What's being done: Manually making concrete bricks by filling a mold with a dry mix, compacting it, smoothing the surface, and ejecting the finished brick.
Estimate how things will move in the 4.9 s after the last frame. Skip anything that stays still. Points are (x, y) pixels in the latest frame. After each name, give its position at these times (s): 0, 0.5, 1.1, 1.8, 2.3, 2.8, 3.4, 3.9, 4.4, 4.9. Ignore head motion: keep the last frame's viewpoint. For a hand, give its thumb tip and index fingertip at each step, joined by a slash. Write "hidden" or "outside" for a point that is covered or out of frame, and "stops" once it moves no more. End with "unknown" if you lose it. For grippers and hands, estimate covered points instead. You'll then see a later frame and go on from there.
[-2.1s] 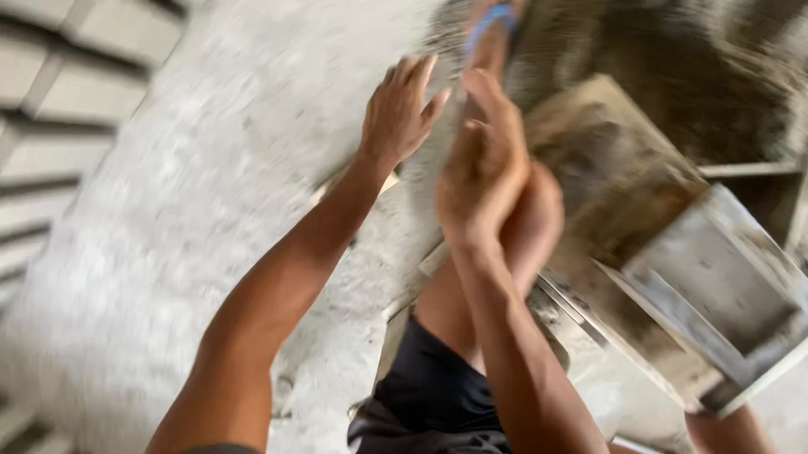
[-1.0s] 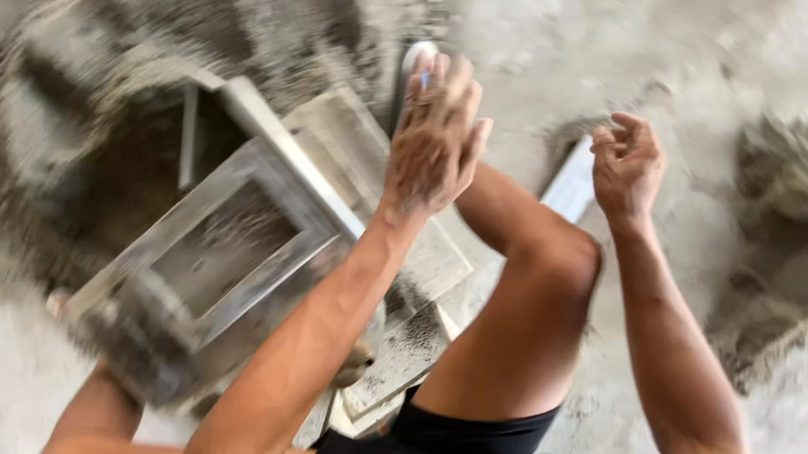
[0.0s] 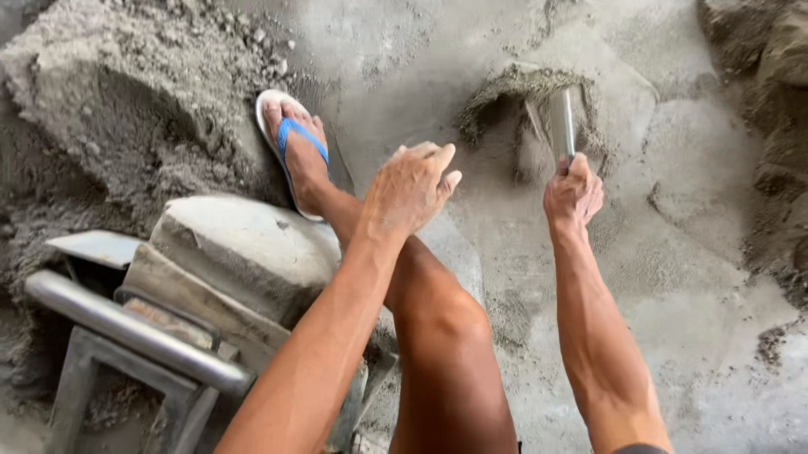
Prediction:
flat rectangular metal scraper: (563, 129) (440, 194) (244, 239) outside outside outside outside (787, 172) outside (665, 191)
left hand: (456, 178)/(454, 157) (293, 304)/(292, 252) (135, 307)/(132, 337) outside unknown
right hand: (566, 163)/(566, 177) (446, 213)/(454, 213) (242, 259)/(255, 240) outside outside outside (738, 202)/(747, 193) outside outside (688, 210)/(682, 206)

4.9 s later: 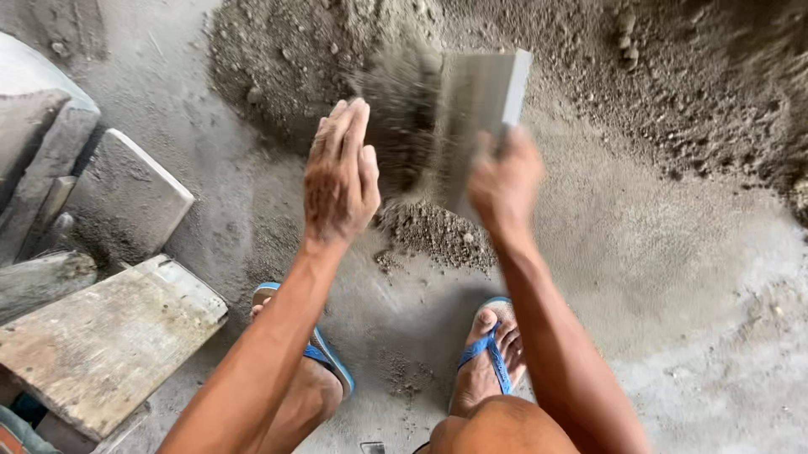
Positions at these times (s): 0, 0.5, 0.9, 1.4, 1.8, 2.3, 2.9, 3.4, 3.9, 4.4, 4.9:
flat rectangular metal scraper: (477, 126) (593, 322) (379, 285) (284, 279) (349, 252) outside outside outside outside outside (604, 26)
left hand: (369, 155)/(368, 110) (553, 259)/(569, 228) (242, 148)/(244, 106) (110, 207)/(104, 166) (160, 181)/(158, 144) outside outside outside outside (321, 5)/outside outside
right hand: (488, 150)/(485, 145) (600, 335)/(598, 351) (422, 274)/(409, 288) (320, 265)/(317, 275) (388, 223)/(383, 235) (498, 3)/outside outside outside (483, 3)/outside outside (626, 20)/(626, 20)

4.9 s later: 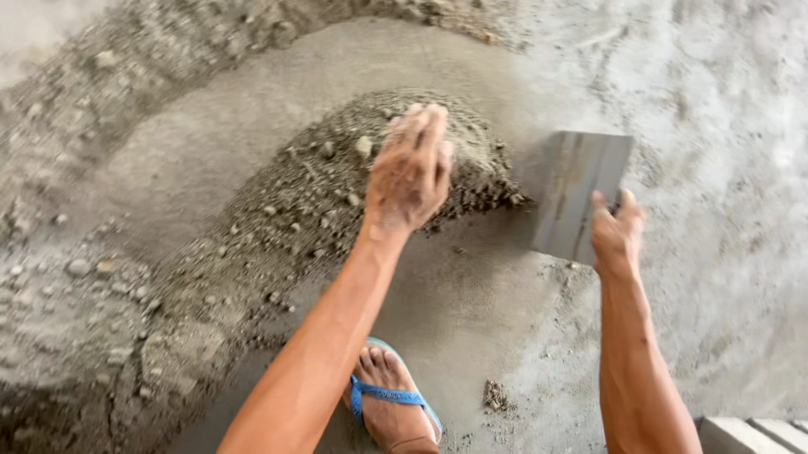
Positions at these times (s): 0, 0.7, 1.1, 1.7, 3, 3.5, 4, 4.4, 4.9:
flat rectangular metal scraper: (581, 195) (471, 157) (558, 109) (445, 79) (368, 81) (499, 96) (535, 143) (598, 225) (557, 397)
left hand: (448, 152)/(442, 116) (386, 166)/(381, 133) (332, 139)/(319, 101) (281, 157)/(270, 130) (255, 160)/(247, 129) (262, 160)/(255, 126) (429, 168)/(434, 136) (438, 212)/(445, 178) (427, 424)/(424, 393)
right hand: (598, 198)/(600, 193) (476, 189)/(470, 187) (575, 105)/(574, 114) (458, 91)/(464, 90) (387, 117)/(382, 104) (520, 94)/(516, 97) (560, 148)/(561, 147) (616, 238)/(621, 235) (564, 446)/(565, 431)

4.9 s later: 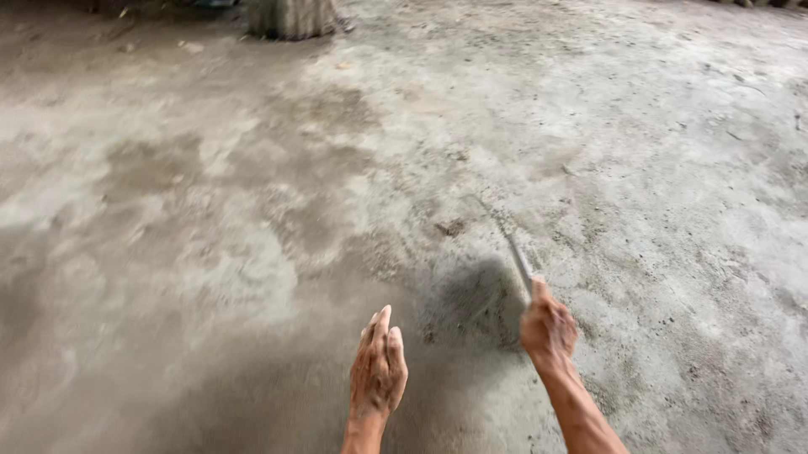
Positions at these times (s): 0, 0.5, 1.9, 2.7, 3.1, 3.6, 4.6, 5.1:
flat rectangular metal scraper: (518, 262) (438, 237) (591, 396) (235, 162) (350, 287) (195, 207) (172, 383) (69, 295)
left hand: (394, 335)/(390, 315) (353, 282)/(356, 254) (522, 316)/(537, 283) (115, 285)/(100, 251) (168, 294)/(138, 267) (126, 261)/(101, 233) outside outside
right hand: (540, 300)/(539, 289) (478, 273)/(451, 249) (582, 417)/(602, 419) (247, 203)/(238, 180) (350, 308)/(357, 312) (198, 238)/(199, 217) (205, 382)/(218, 379) (100, 293)/(109, 303)

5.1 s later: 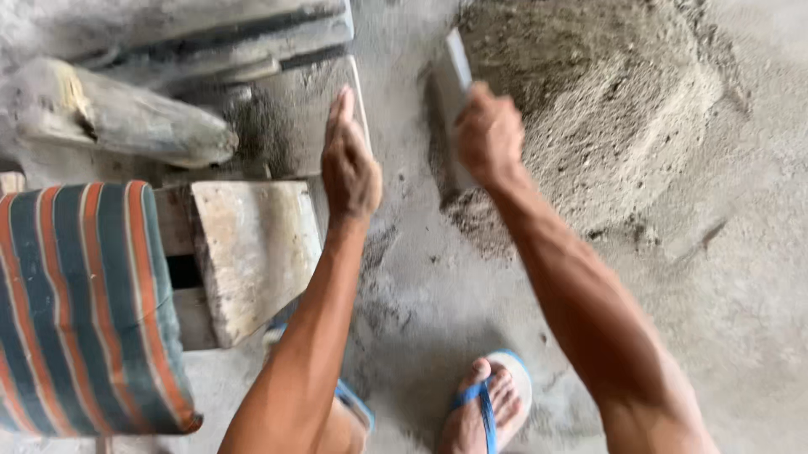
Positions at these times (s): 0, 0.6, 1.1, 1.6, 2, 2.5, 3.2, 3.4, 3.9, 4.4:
flat rectangular metal scraper: (454, 95) outside hidden hidden hidden hidden outside outside outside outside

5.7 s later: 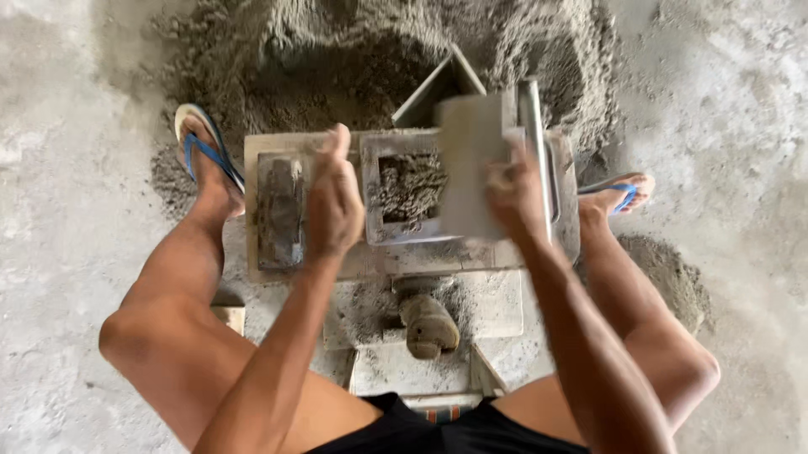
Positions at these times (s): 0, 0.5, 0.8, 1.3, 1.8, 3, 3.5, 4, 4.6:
flat rectangular metal scraper: (480, 164) (480, 186) (538, 171) (772, 390) (577, 382) (635, 213) (606, 199) (438, 169) (437, 186)
left hand: (342, 168)/(348, 136) (399, 182)/(384, 146) (435, 181)/(424, 137) (803, 346)/outside (783, 394)/(753, 371) (476, 164)/(473, 117) (369, 181)/(357, 136) (330, 179)/(324, 136) (361, 170)/(359, 131)
right hand: (483, 178)/(496, 145) (484, 194)/(517, 157) (536, 179)/(565, 164) (751, 400)/(764, 413) (563, 377)/(564, 383) (621, 245)/(636, 238) (571, 230)/(608, 223) (454, 177)/(465, 153) (436, 199)/(476, 158)

